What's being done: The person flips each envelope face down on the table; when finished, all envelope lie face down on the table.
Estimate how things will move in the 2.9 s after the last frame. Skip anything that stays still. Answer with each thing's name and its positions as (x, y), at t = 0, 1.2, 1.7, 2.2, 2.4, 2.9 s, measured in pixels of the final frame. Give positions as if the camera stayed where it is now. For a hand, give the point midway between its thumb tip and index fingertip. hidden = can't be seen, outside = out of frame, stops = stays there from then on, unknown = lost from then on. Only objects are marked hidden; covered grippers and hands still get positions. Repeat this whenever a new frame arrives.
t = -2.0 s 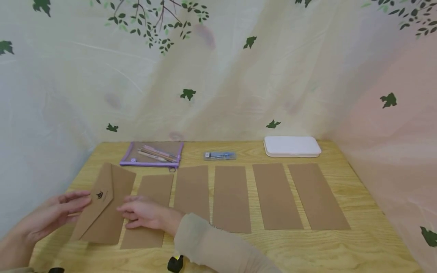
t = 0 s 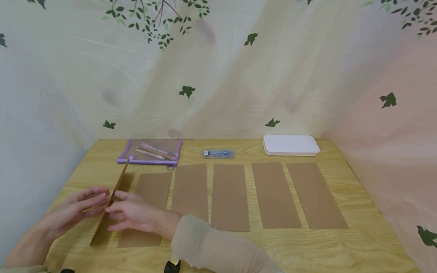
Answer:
brown paper envelope: (111, 202) (106, 205) stops
left hand: (106, 194) (90, 197) stops
right hand: (109, 200) (119, 201) (116, 206) stops

